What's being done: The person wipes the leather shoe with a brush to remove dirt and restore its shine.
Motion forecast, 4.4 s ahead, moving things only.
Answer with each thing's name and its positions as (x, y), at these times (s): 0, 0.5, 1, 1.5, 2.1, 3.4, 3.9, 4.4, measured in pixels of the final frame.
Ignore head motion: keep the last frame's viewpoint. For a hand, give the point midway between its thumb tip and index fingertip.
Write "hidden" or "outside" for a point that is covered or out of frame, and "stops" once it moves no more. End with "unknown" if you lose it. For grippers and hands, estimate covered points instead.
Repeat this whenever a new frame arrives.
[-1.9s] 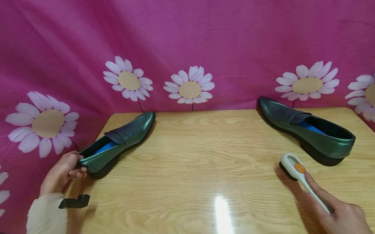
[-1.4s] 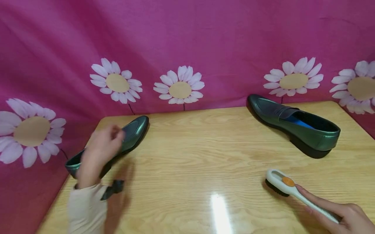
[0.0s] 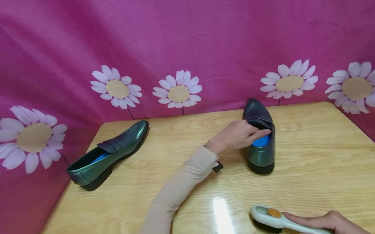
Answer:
green leather loafer: (260, 135) (239, 148) (244, 158) (248, 170) (246, 171) (248, 170) (247, 169) (248, 166)
white shoe brush with orange button: (283, 220) (281, 216) (268, 200) (225, 168) (212, 178) (212, 181) (213, 170) (217, 165)
left hand: (260, 139) (211, 159) (201, 149) stops
right hand: (293, 221) (291, 219) (276, 199) (231, 175) (218, 180) (221, 182) (217, 176) (218, 175)

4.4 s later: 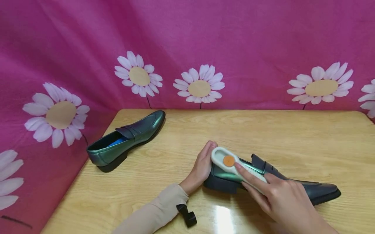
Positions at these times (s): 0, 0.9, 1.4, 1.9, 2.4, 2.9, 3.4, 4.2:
green leather loafer: (267, 172) (266, 174) (265, 173) (266, 170) (264, 171) (263, 165) stops
white shoe brush with orange button: (236, 166) (232, 180) (232, 175) (237, 168) (237, 176) (245, 162) (246, 162) (244, 166)
right hand: (236, 176) (239, 183) (238, 178) (240, 179) (242, 180) (245, 175) (245, 173) (246, 178)

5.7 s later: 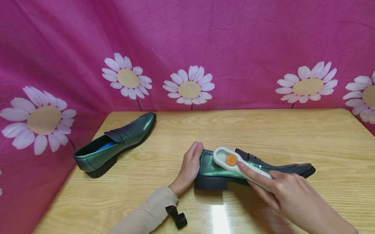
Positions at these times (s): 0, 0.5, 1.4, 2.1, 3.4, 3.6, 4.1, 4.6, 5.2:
green leather loafer: (252, 164) (250, 167) (251, 170) (255, 164) (238, 168) (240, 163) (233, 164) (237, 166) (237, 166)
white shoe brush with orange button: (238, 165) (237, 176) (244, 184) (255, 177) (269, 180) (258, 190) (267, 181) (255, 196) (260, 195)
left hand: (204, 147) (203, 148) (204, 148) (204, 148) (201, 145) (197, 142) stops
right hand: (245, 174) (243, 182) (253, 190) (260, 191) (270, 192) (266, 193) (266, 191) (262, 197) (264, 198)

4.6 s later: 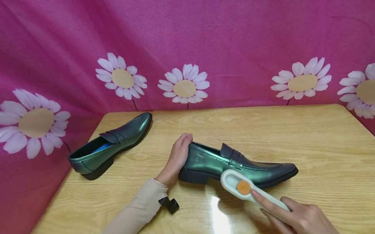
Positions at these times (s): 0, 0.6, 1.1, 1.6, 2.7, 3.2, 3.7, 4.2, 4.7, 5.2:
white shoe brush with orange button: (251, 193) (255, 192) (264, 191) (267, 189) (267, 190) (272, 187) (275, 184) (267, 195) (291, 175) (281, 182)
right hand: (257, 195) (260, 195) (266, 197) (266, 197) (269, 198) (273, 196) (276, 194) (271, 199) (290, 183) (282, 190)

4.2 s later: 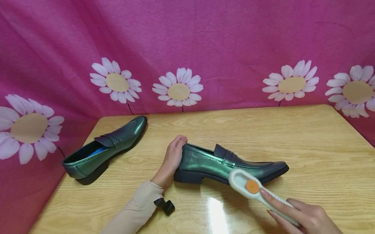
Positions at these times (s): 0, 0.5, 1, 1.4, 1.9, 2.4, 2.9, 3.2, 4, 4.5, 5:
white shoe brush with orange button: (260, 193) (282, 173) (273, 180) (263, 187) (278, 176) (276, 178) (276, 178) (264, 186) (282, 176) (278, 179) (274, 182)
right hand: (264, 197) (281, 181) (274, 188) (264, 194) (278, 183) (275, 185) (275, 186) (268, 193) (281, 185) (283, 185) (279, 186)

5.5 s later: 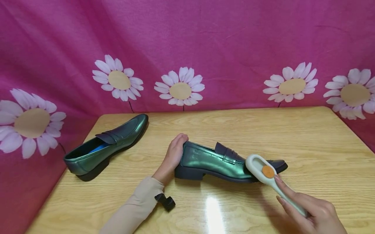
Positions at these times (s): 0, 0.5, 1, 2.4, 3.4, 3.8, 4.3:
green leather loafer: (227, 164) (227, 164) (227, 164) (221, 165) (221, 169) stops
white shoe brush with orange button: (274, 180) (282, 176) (292, 172) (291, 172) (274, 184) (273, 182) (265, 192)
left hand: (189, 138) (189, 139) (190, 138) (183, 137) (185, 145) stops
right hand: (278, 184) (285, 180) (294, 178) (292, 174) (275, 188) (275, 185) (269, 195)

